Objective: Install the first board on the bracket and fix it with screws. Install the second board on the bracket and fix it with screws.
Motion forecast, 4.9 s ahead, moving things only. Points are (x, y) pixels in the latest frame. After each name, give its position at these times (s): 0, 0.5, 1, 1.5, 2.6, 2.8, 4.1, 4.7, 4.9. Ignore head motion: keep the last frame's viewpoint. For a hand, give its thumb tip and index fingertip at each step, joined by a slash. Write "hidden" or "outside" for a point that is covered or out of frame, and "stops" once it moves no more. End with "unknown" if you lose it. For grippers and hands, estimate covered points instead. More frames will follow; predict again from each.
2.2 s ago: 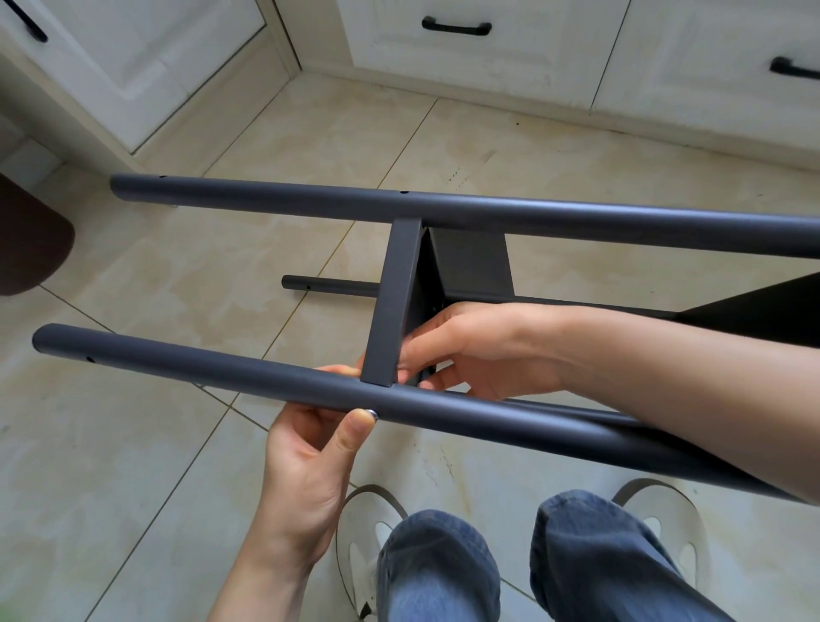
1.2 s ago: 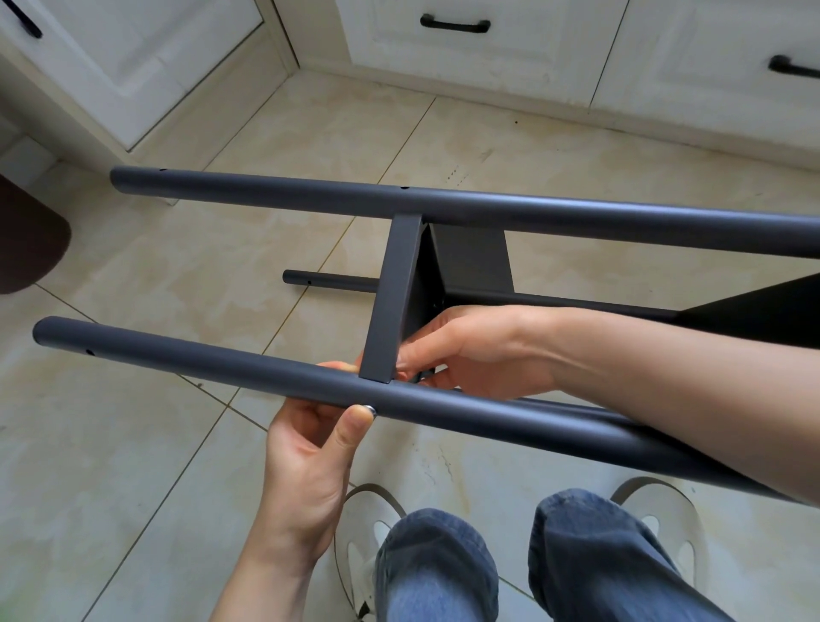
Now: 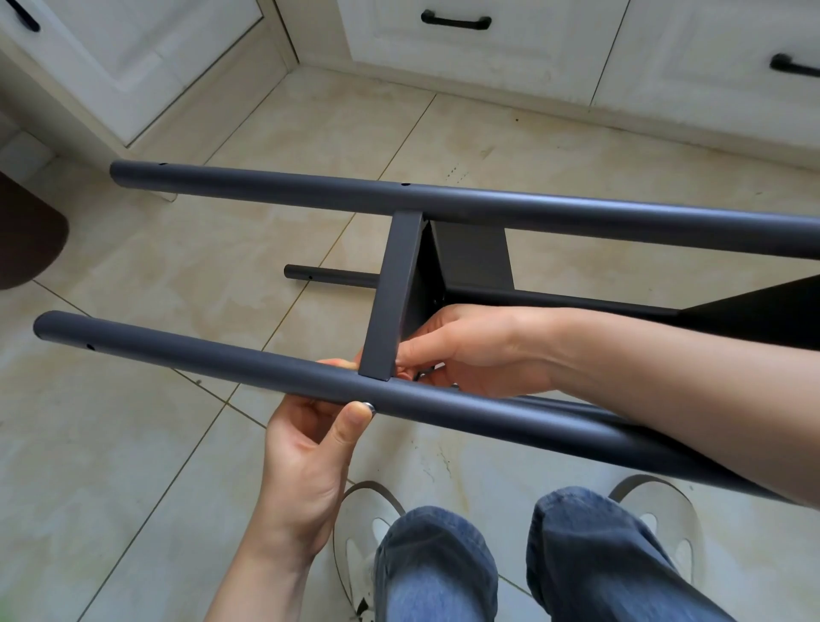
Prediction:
dark metal shelf rack: (474, 305) (479, 309) (482, 327) (483, 320) outside outside outside outside outside
left hand: (376, 410)/(362, 369) (372, 413)/(360, 374) (356, 422)/(360, 379) (355, 366)/(357, 369) outside outside (757, 346)/outside outside outside
right hand: (381, 358)/(382, 380) (394, 361)/(387, 378) (527, 208)/(513, 197) (531, 218)/(509, 204) outside outside outside unknown

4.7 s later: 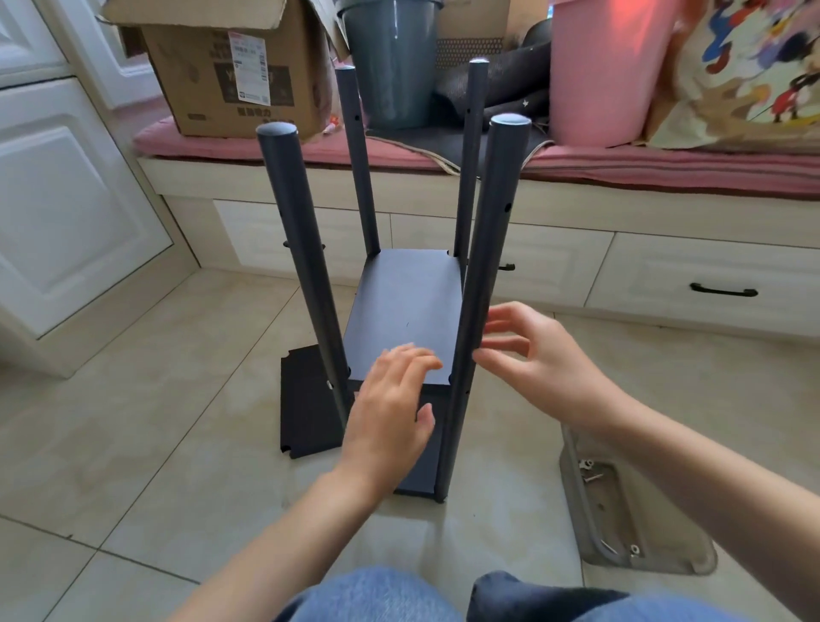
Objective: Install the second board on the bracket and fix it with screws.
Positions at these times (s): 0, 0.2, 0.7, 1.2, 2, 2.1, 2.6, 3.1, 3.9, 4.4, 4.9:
dark metal shelf rack: (404, 323) (405, 319) (405, 320) (406, 322) (404, 324) (410, 326) (421, 326) (424, 326) (407, 325) stops
silver screw: hidden hidden hidden hidden hidden hidden hidden hidden (491, 405) (474, 400) (471, 397)
left hand: (421, 402)/(435, 362) (431, 378)/(445, 324) (432, 378)/(448, 328) (457, 401)/(458, 337) (466, 386)/(446, 354) (465, 383)/(445, 354) (460, 383)/(436, 358) (463, 387)/(444, 349) (464, 401)/(446, 352) (461, 413)/(454, 348) (432, 389)/(428, 399)
right hand: (473, 351)/(471, 323) (463, 321)/(461, 296) (468, 324)/(463, 300) (463, 323)/(462, 300) (579, 421)/(579, 414) (596, 448)/(595, 442) (610, 536)/(613, 532) (611, 539)/(611, 531) (494, 410)/(494, 420) (477, 400)/(477, 415) (468, 397)/(468, 404)

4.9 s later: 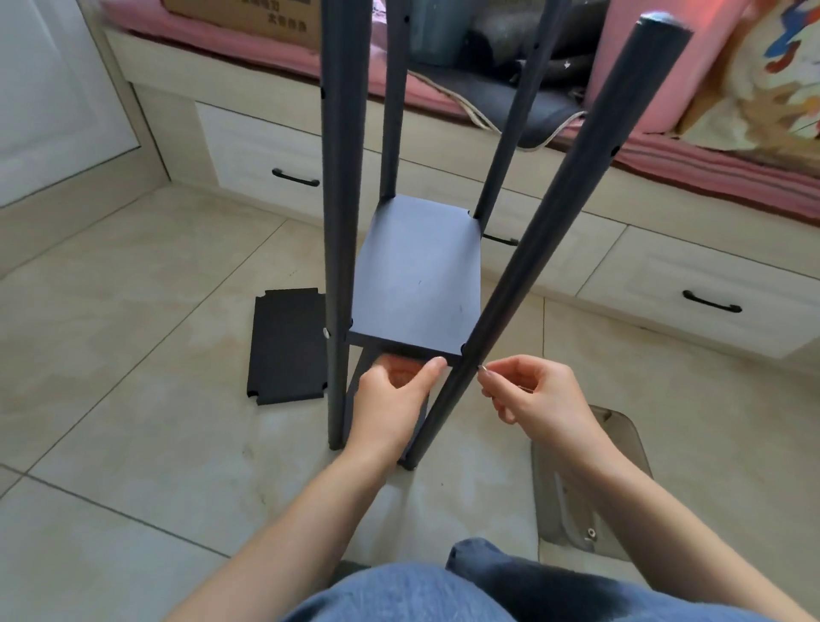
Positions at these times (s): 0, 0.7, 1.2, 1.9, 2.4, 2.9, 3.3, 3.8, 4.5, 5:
left hand: (441, 355)/(433, 364) (451, 345)/(461, 354) (448, 342)/(455, 349) (447, 340)/(454, 348) (447, 339)/(455, 348) (449, 347)/(459, 349) (452, 345)/(467, 356) stops
right hand: (480, 368)/(478, 376) (482, 381)/(484, 375) (477, 387)/(481, 382) (476, 389)/(482, 383) (475, 376)/(487, 380) stops

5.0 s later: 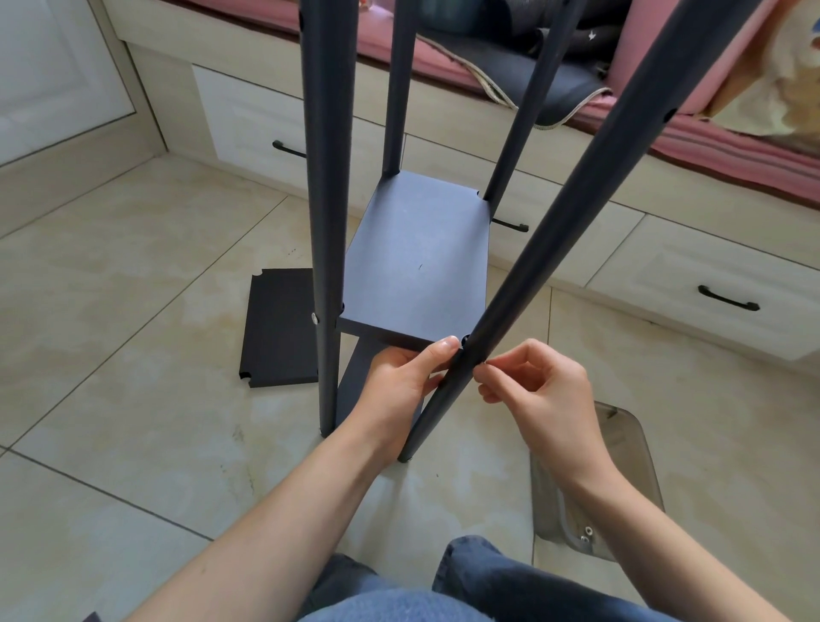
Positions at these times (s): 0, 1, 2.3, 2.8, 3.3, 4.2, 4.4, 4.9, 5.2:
left hand: (455, 335)/(476, 347) (455, 335)/(477, 351) (453, 333)/(470, 351) (451, 330)/(477, 347) (457, 321)/(480, 341) (455, 324)/(472, 343) (451, 330)/(471, 349) (458, 320)/(471, 341) (453, 313)/(466, 339)
right hand: (478, 369)/(487, 375) (480, 369)/(487, 373) (483, 371)/(490, 372) (484, 363)/(486, 368) (480, 362)/(491, 365) (481, 363)/(486, 325) (481, 364)/(487, 329) (476, 354)/(482, 316) (477, 348)/(477, 308)

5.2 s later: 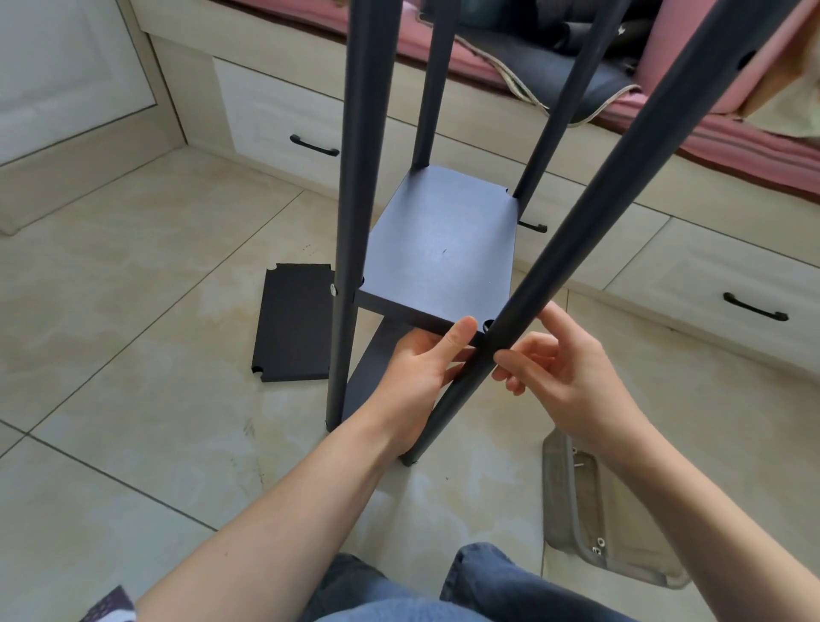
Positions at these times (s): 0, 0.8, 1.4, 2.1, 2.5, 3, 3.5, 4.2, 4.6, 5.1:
dark metal shelf rack: (442, 253) (443, 251) (441, 252) (426, 262) (426, 259) (426, 257) (442, 258) (471, 273) (484, 271) (464, 269)
silver screw: hidden hidden hidden (472, 375) (476, 370) (479, 368) (483, 364) (511, 365) (525, 372) (513, 366)
left hand: (472, 317)/(483, 343) (473, 315)/(482, 339) (467, 319)/(478, 326) (475, 383)/(460, 310) (488, 370)/(484, 301) (492, 364)/(484, 288) (499, 361)/(485, 300) (525, 369)/(501, 325) (537, 375)/(516, 326) (527, 368)/(505, 323)
right hand: (495, 354)/(497, 312) (504, 355)/(506, 323) (494, 351)/(486, 316) (472, 377)/(470, 340) (502, 326)/(489, 315) (471, 300)/(450, 316) (603, 430)/(591, 438) (568, 474)/(564, 465) (565, 465)/(556, 469) (578, 445)/(580, 446)

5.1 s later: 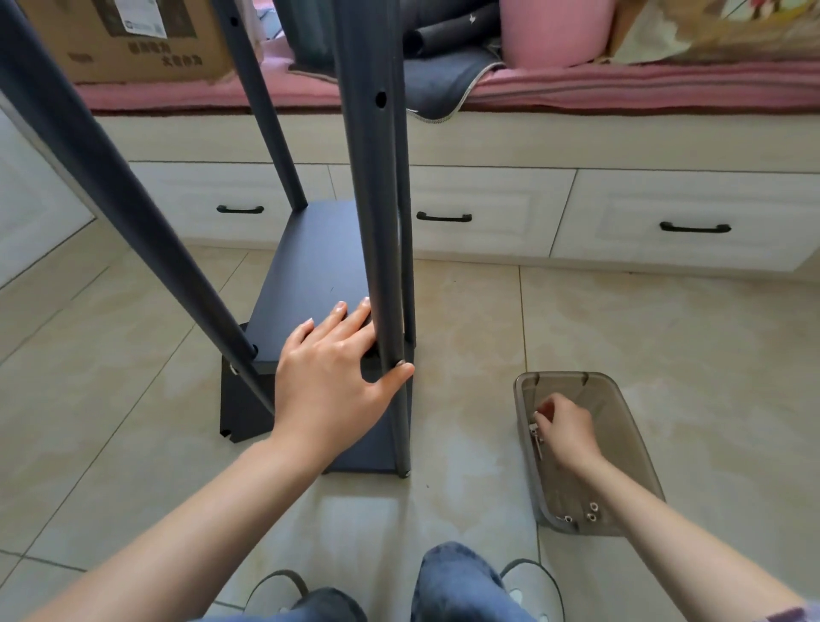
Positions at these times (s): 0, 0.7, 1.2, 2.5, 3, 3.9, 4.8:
dark metal shelf rack: (323, 289) (326, 289) (280, 307) (233, 382) (238, 388) stops
silver screw: (401, 363) (375, 355) (353, 349) hidden hidden hidden (198, 484)
small silver nut: (534, 428) hidden hidden hidden hidden (233, 452) (222, 459)
left hand: (408, 361)/(388, 325) (405, 352)/(386, 301) (359, 347)/(340, 326) (209, 455)/(203, 420) (210, 467)/(203, 438) (204, 471)/(211, 443) (210, 470)/(216, 447)
right hand: (539, 416)/(542, 416) (390, 348)/(384, 354) (376, 329)/(374, 341) (252, 411)/(256, 422) (253, 429)/(254, 435) (234, 448)/(230, 452) (220, 460)/(219, 458)

